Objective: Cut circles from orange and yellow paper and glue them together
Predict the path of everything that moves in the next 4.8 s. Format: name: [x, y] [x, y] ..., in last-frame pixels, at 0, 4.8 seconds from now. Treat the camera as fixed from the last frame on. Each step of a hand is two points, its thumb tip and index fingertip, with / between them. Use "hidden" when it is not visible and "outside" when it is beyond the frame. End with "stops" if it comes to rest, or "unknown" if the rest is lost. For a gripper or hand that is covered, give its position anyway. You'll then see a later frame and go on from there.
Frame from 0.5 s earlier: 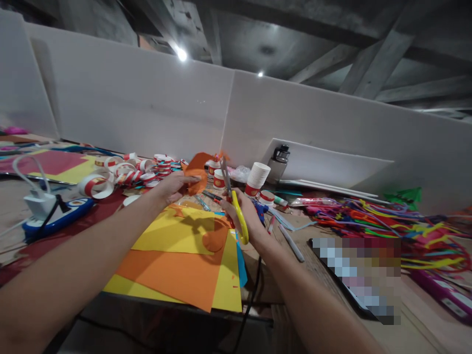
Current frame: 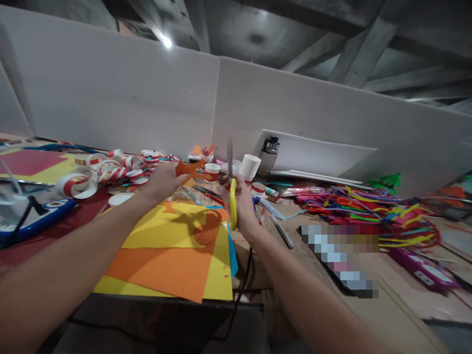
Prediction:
left hand: [190, 176]/[185, 175] [199, 170]/[197, 166]

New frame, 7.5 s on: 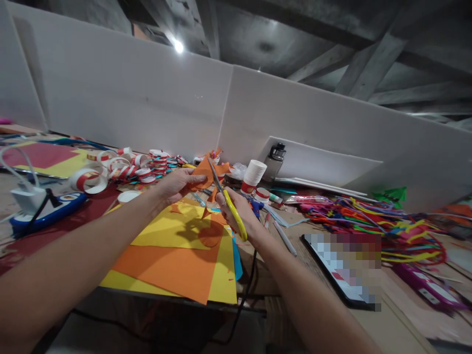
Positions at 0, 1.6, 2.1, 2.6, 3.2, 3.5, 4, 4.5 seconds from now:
yellow-handled scissors: [227, 198] [222, 204] [222, 214] [239, 185] [238, 189] [247, 187] [250, 185] [248, 194]
small orange paper piece: [206, 173] [198, 182] [205, 192] [214, 204] [218, 196] [222, 190] [211, 187] [192, 166]
left hand: [209, 179]/[211, 175] [197, 185]/[196, 183] unknown
right hand: [214, 196]/[222, 204] [207, 204]/[219, 211] [209, 213]/[213, 210] [222, 190]/[227, 173] [218, 194]/[227, 181] [226, 188]/[236, 181] [236, 178]/[243, 178] [235, 180]/[234, 191]

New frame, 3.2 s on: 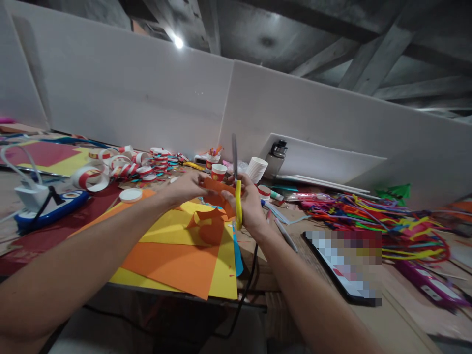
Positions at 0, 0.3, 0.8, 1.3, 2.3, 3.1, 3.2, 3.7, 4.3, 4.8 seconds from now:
yellow-handled scissors: [238, 186] [247, 184] [251, 182] [249, 191] [223, 198] [224, 196] stops
small orange paper piece: [218, 193] [222, 187] [212, 184] [192, 163] [196, 169] [204, 173] stops
left hand: [219, 195]/[218, 192] [226, 188]/[223, 190] [214, 184]/[210, 180] [192, 163]/[188, 163] [198, 168]/[193, 168] [209, 172]/[199, 173] [209, 172]/[200, 173] [208, 172]/[202, 170] [206, 171]/[203, 169] [208, 173]/[206, 170]
right hand: [219, 191]/[228, 178] [226, 185]/[236, 178] [237, 175]/[243, 175] [236, 177]/[235, 188] [207, 196]/[217, 208] [211, 193]/[218, 203] [211, 193]/[218, 203] [212, 195]/[220, 203] [214, 193]/[224, 204] [215, 194]/[226, 205]

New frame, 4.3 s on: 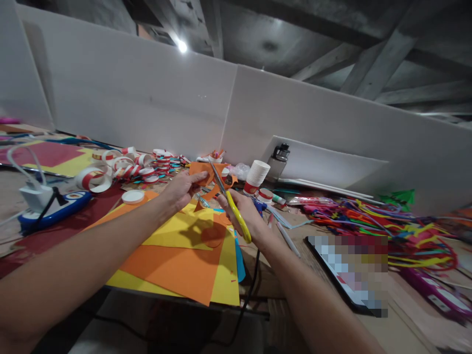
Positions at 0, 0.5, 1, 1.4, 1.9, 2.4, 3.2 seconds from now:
yellow-handled scissors: [229, 200] [230, 198] [230, 200] [230, 200] [229, 201] [223, 210] [233, 195]
small orange paper piece: [206, 175] [207, 175] [205, 176] [205, 176] [202, 176] [188, 177] [214, 202]
left hand: [208, 174]/[205, 172] [211, 176]/[209, 173] [210, 176]/[210, 172] [212, 177]/[210, 174] [209, 178]/[210, 174] [193, 179]/[191, 173] [213, 212]/[213, 210]
right hand: [216, 196]/[226, 208] [217, 197]/[228, 208] [217, 199]/[227, 208] [216, 198]/[229, 208] [215, 200]/[225, 210] [210, 211]/[220, 215] [215, 207]/[220, 189]

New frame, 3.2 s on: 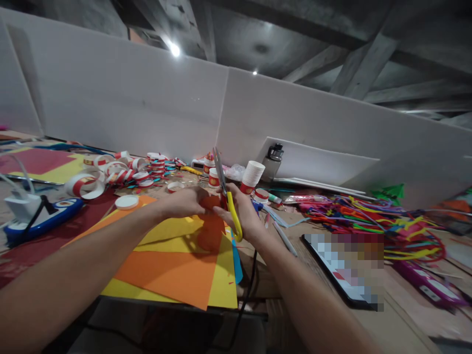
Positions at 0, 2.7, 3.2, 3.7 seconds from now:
small orange paper piece: [210, 204] [202, 175] stops
left hand: [209, 214]/[209, 212] [208, 174]/[202, 173] [209, 175]/[203, 173] [210, 178]/[205, 176]
right hand: [211, 209]/[216, 190] [212, 195]/[215, 206] [212, 199]/[217, 207] [212, 200]/[218, 207]

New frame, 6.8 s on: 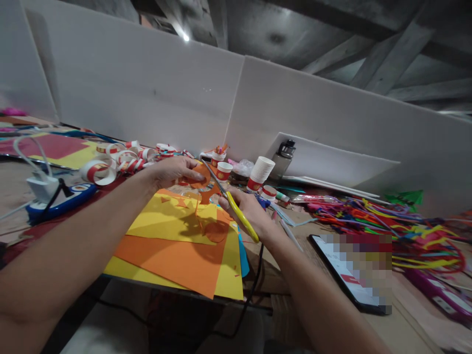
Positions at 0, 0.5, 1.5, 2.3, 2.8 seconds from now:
yellow-handled scissors: [231, 200] [247, 190] [252, 187] [229, 197] hidden
small orange paper piece: [201, 176] [198, 162] [228, 188] [199, 160] [211, 172]
left hand: [206, 180]/[204, 176] [201, 162]/[197, 161] [234, 188]/[230, 191] [202, 155]/[199, 156] [218, 167]/[213, 168]
right hand: [216, 201]/[220, 205] [228, 192]/[233, 184] [232, 185]/[235, 177] [215, 196]/[220, 203] unknown

